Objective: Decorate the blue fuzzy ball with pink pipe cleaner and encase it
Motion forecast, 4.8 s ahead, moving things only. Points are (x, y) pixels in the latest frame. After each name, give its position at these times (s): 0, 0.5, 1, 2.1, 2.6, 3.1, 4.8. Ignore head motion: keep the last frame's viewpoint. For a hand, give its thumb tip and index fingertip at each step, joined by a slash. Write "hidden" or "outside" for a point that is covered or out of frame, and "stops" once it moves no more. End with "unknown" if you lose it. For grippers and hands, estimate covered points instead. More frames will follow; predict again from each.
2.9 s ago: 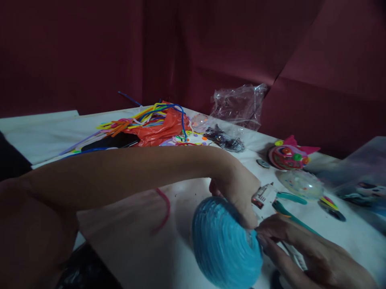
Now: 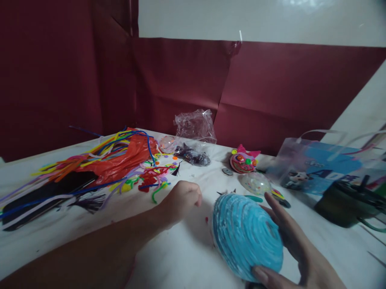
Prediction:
blue fuzzy ball: (247, 238) (244, 236) (238, 239) (240, 231) (241, 234) (240, 235) (240, 246)
left hand: (197, 201)/(200, 205) (205, 206)/(213, 196) (242, 250)/(233, 204) (251, 279)/(225, 196) (251, 262)/(227, 201) (246, 257)/(226, 202) (242, 237)/(226, 203)
right hand: (255, 250)/(269, 197) (250, 252)/(266, 199) (261, 260)/(264, 201) (266, 236)/(257, 208) (256, 239)/(258, 210) (254, 243)/(254, 210) (252, 238)/(251, 212)

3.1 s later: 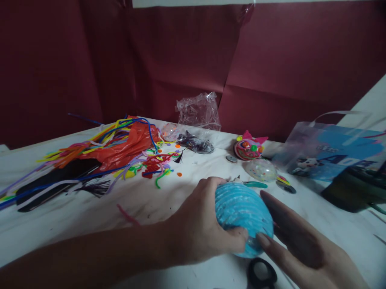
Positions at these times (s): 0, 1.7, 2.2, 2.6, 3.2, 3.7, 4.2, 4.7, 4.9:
blue fuzzy ball: (244, 218) (242, 228) (240, 223) (241, 221) (242, 219) (239, 208) (241, 204) (244, 207) (249, 217)
left hand: (249, 237)/(229, 186) (246, 219)/(229, 187) (242, 237)/(228, 187) (246, 237)/(227, 182) (249, 240)/(228, 181) (239, 242)/(233, 178) (246, 239)/(213, 165) (244, 210)/(231, 188) (249, 215)/(239, 201)
right hand: (258, 225)/(259, 193) (257, 220)/(255, 195) (248, 230)/(250, 197) (256, 223)/(256, 194) (257, 224)/(260, 193) (259, 230)/(280, 188) unknown

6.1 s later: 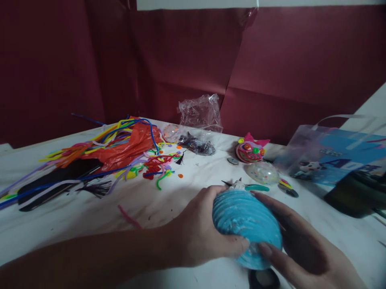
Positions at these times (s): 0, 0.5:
left hand: (252, 249)/(226, 189) (255, 242)/(238, 198)
right hand: (261, 232)/(259, 198) (268, 236)/(265, 196)

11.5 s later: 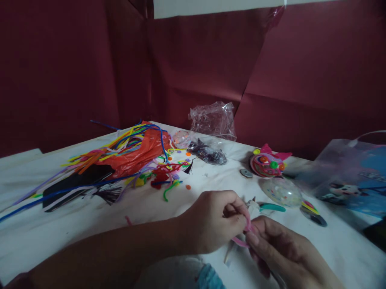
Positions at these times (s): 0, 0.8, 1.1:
pink pipe cleaner: (244, 231) (255, 242) (250, 245)
left hand: (243, 222)/(249, 223) (256, 223)/(250, 230) (255, 236)/(252, 231)

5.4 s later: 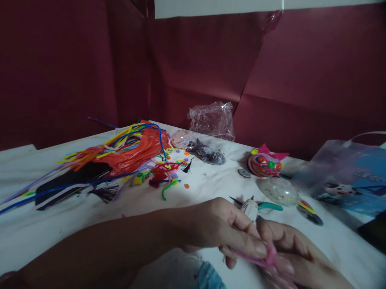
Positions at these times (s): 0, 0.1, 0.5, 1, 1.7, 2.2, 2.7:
pink pipe cleaner: (266, 258) (262, 253) (252, 240) (246, 237) (253, 224) (257, 227) (261, 232)
left hand: (292, 267)/(260, 257) (296, 258)/(256, 248) (279, 239)/(248, 238) (253, 225)/(240, 231) (256, 226)/(251, 226) (262, 241)/(265, 246) (283, 246)/(255, 232)

